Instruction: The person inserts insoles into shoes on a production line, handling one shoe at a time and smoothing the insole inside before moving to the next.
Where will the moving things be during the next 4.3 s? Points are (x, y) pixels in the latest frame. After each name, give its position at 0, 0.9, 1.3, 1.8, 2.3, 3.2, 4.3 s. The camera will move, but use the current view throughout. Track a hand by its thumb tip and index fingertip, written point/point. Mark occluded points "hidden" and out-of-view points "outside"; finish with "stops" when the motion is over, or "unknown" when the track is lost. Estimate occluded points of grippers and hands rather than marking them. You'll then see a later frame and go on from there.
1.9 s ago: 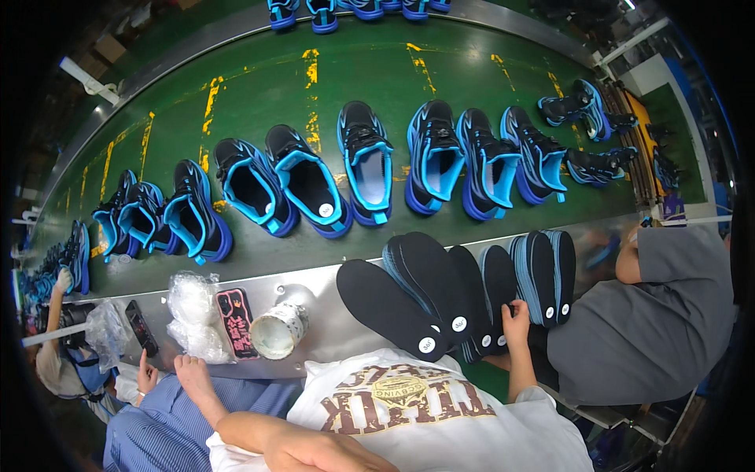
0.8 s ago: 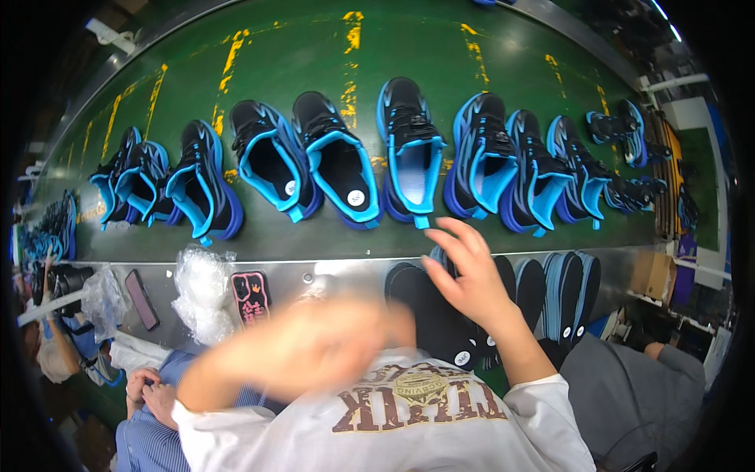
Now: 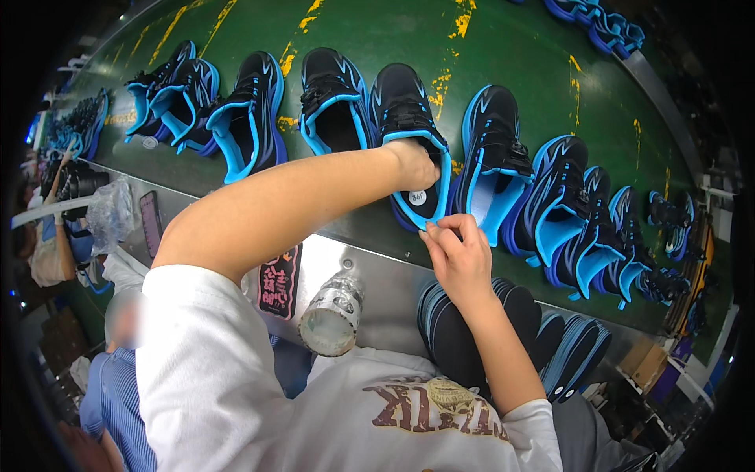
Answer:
black and blue sneaker: (492, 163) (492, 163) (496, 174) (493, 172) (509, 192) (511, 193) (513, 198)
black and blue sneaker: (549, 198) (549, 198) (571, 205) stops
black and blue sneaker: (587, 230) (587, 230) (604, 238) (610, 246) stops
black insole with blue underside: hidden hidden hidden (549, 353) (601, 315) (542, 219) (525, 215)
left hand: (416, 178)/(419, 172) (394, 199)/(392, 198) (498, 160)/(493, 130) (489, 157)/(499, 122) (535, 151)/(524, 149) (545, 179)/(528, 165) (538, 171)/(527, 155)
right hand: (428, 239)/(431, 228) (527, 265)/(543, 239) (592, 279)/(599, 267) (533, 377)/(555, 367) (605, 316)/(599, 313) (536, 237)/(544, 230) (523, 233)/(522, 227)

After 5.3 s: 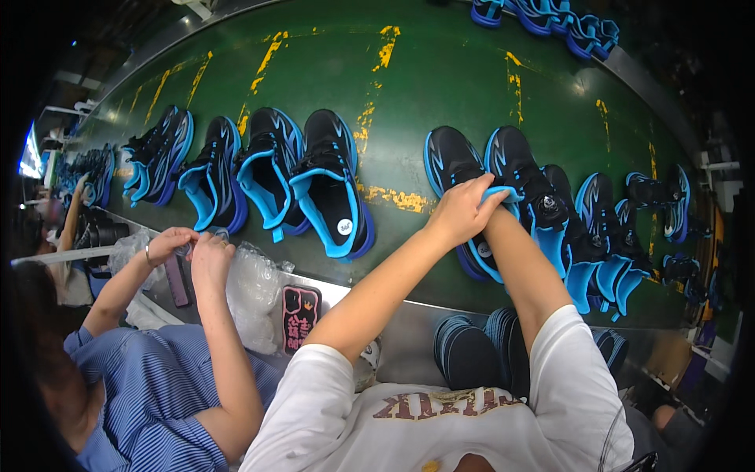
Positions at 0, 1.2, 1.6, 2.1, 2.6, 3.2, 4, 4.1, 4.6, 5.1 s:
black and blue sneaker: (525, 195) (525, 195) (525, 195) (525, 195) (525, 195) (525, 195) (525, 195) (518, 201) (523, 204) (524, 211)
black and blue sneaker: (572, 236) (572, 236) (572, 236) (568, 244) (575, 224) (572, 219) stops
black insole with blue underside: (478, 240) (484, 226) stops
black insole with blue underside: hidden hidden hidden hidden hidden (581, 363) (581, 363) (581, 361) (641, 354) (648, 307)
left hand: (500, 194)/(487, 176) (455, 237)/(454, 232) (458, 191)/(453, 181) (382, 338)/(377, 345) (396, 363)/(383, 362) (389, 362)/(388, 343) (537, 223)/(545, 193) (535, 213)/(551, 174) (548, 203)/(545, 178) (542, 204)/(532, 184)
right hand: (454, 194)/(452, 180) (492, 320)/(490, 304) (474, 270)/(477, 265) (561, 298)/(570, 281) (596, 277)/(607, 263) (555, 375)/(570, 361) (565, 380)/(577, 371) (556, 380)/(575, 368) (626, 375)/(631, 365) (628, 335)/(631, 333)

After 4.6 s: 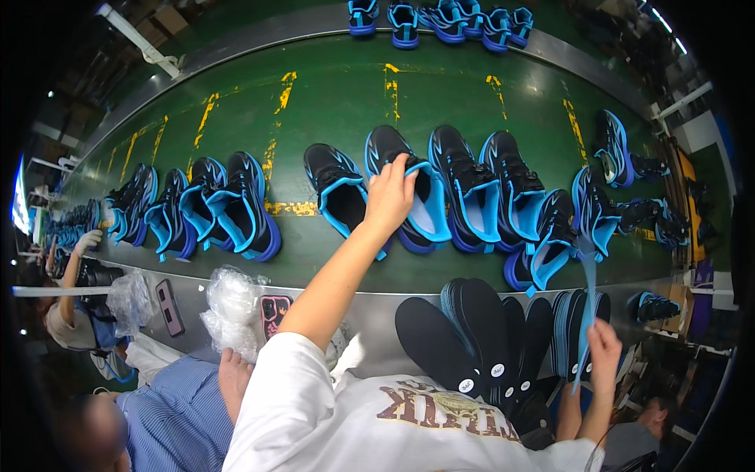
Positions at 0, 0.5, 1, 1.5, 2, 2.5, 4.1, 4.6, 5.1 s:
black and blue sneaker: (408, 189) (417, 197) (413, 201) (418, 200) (418, 211) (406, 208) (410, 212) (417, 210) (419, 212)
black and blue sneaker: (544, 240) (544, 240) (544, 240) (544, 240) (544, 240) (544, 240) (544, 240) (554, 215) (562, 202)
black insole with blue underside: (586, 301) (569, 243) (554, 334) (554, 334) hidden hidden hidden hidden (575, 335)
black insole with blue underside: hidden hidden (510, 336) (531, 343) (440, 225) (422, 219) (438, 217) stops
left hand: (414, 176)/(404, 156) (417, 182)/(402, 167) (410, 182)/(399, 168) (420, 182)/(409, 161) (405, 174)/(404, 188) (405, 180)/(403, 188) (419, 225)/(418, 215) (392, 194)/(385, 180) (394, 196)/(386, 192)
right hand: (584, 333)/(588, 321) (561, 285)/(566, 282) (522, 364)/(534, 355) (535, 376)/(550, 364) (473, 256)/(475, 254) (430, 251)/(438, 232) (465, 294)/(462, 281) (544, 267)/(549, 238) (563, 350)/(574, 333)

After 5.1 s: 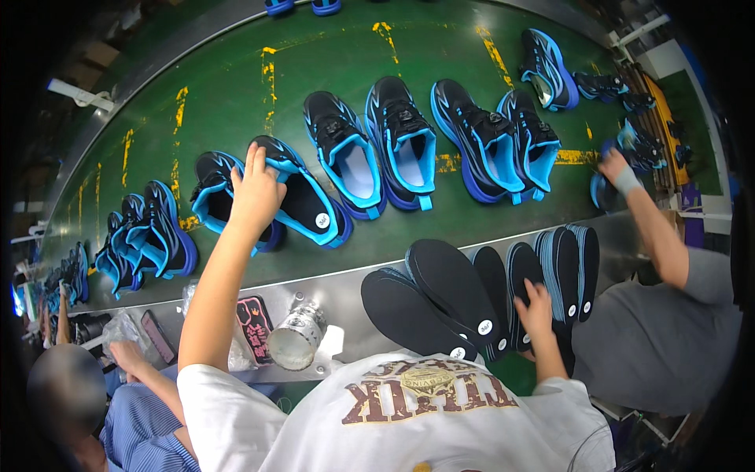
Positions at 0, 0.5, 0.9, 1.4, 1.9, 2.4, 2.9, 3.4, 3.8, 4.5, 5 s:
black and blue sneaker: (301, 191) (282, 189) stops
black and blue sneaker: (344, 153) (344, 153) (351, 168) (347, 177) (349, 175) (346, 172) (346, 178) (341, 179) (346, 179) (349, 178) (352, 183)
black insole with blue underside: (526, 283) (556, 288) (442, 201) (362, 173) (367, 185) (361, 176) (362, 185) (366, 193) (366, 193) (382, 204) (382, 208)
left hand: (273, 184)/(265, 182) (328, 165)/(308, 128) (343, 120)/(332, 137) (336, 142)/(333, 157) (337, 143)/(330, 160) (335, 150)/(327, 168) (332, 149)/(318, 154) (338, 173)/(321, 154) (336, 179)/(328, 170) (373, 209)/(369, 207) (376, 208)/(375, 209)
right hand: (518, 299)/(528, 279) (556, 300)/(558, 296) (438, 205)/(433, 202) (367, 193)/(369, 190) (382, 211)/(390, 202) (371, 194)/(374, 192) (381, 206)/(387, 204) (382, 228)/(384, 213) (403, 244)/(403, 232) (404, 236)/(405, 220) (408, 240)/(408, 224)

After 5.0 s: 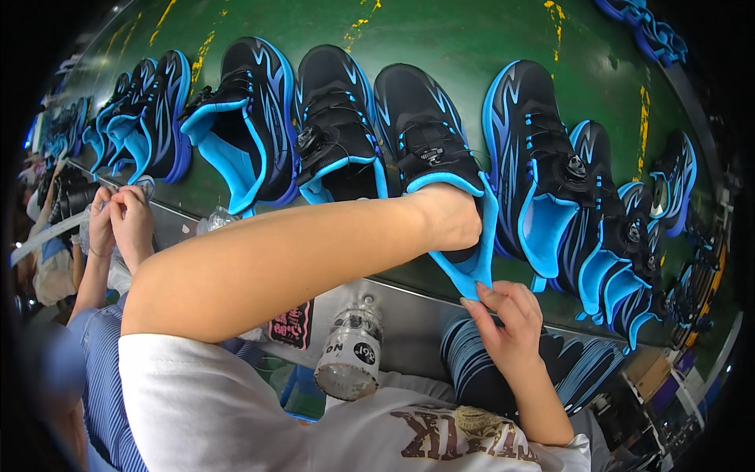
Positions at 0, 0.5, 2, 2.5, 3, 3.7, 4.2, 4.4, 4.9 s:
black and blue sneaker: (434, 175) (452, 195) (442, 187) (442, 193) stops
black and blue sneaker: (531, 169) (531, 169) (531, 169) (531, 169) (532, 216) (513, 208) (517, 207) (514, 202) (506, 203)
black insole with blue underside: hidden hidden (548, 364) (550, 366) (570, 385) (541, 249) (539, 250) (538, 236) (525, 233)
left hand: (447, 226)/(444, 223) (430, 219)/(460, 188) (408, 143)/(396, 143) (562, 194)/(544, 173) (590, 199)/(553, 184) (569, 182)/(532, 201) (577, 205)/(526, 205) (578, 204)/(529, 206) (565, 197)/(529, 179)
right hand: (468, 304)/(481, 290) (540, 348)/(551, 333) (517, 393)/(546, 372) (517, 398)/(535, 385) (543, 405)/(563, 402) (536, 269)/(539, 264) (532, 284)/(535, 275) (522, 258)/(522, 251) (516, 265)/(519, 259)

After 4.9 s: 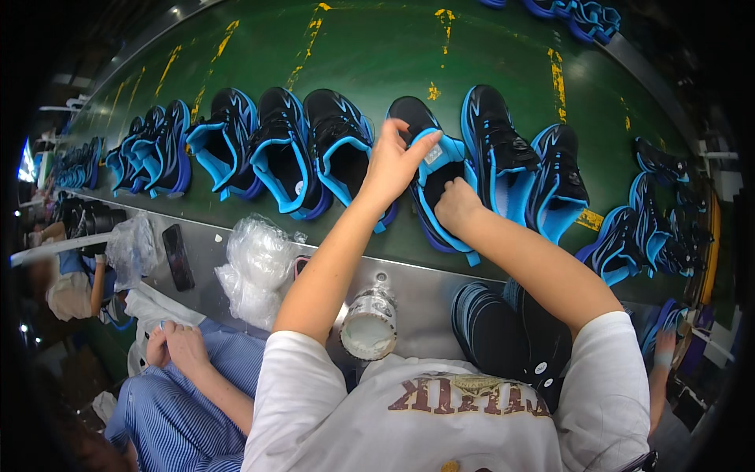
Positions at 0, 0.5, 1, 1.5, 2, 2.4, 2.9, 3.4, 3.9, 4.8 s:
black and blue sneaker: (433, 175) (426, 171) (412, 183) (415, 177) (408, 173) stops
black and blue sneaker: (498, 153) (498, 153) (498, 153) (498, 153) (502, 166) (497, 164) (512, 184) stops
black and blue sneaker: (610, 248) (610, 248) (610, 248) (601, 217) (609, 194) stops
black insole with blue underside: hidden hidden hidden hidden (587, 349) (583, 346) (648, 309) (551, 203) (540, 197) (531, 200)
left hand: (435, 136)/(411, 137) (425, 162)/(423, 151) (409, 166)/(407, 158) (424, 154)/(416, 164) (506, 170)/(497, 133) (521, 147)/(514, 117) (532, 144)/(511, 159) (541, 155)/(520, 170) (538, 156)/(516, 176) (532, 163)/(513, 162)
right hand: (446, 216)/(452, 213) (434, 238)/(445, 232) (521, 269)/(535, 243) (563, 235)/(586, 228) (618, 205)/(618, 202) (558, 366)/(573, 361) (634, 314)/(629, 313) (537, 223)/(541, 211) (526, 212)/(525, 211) (526, 227)/(525, 222)

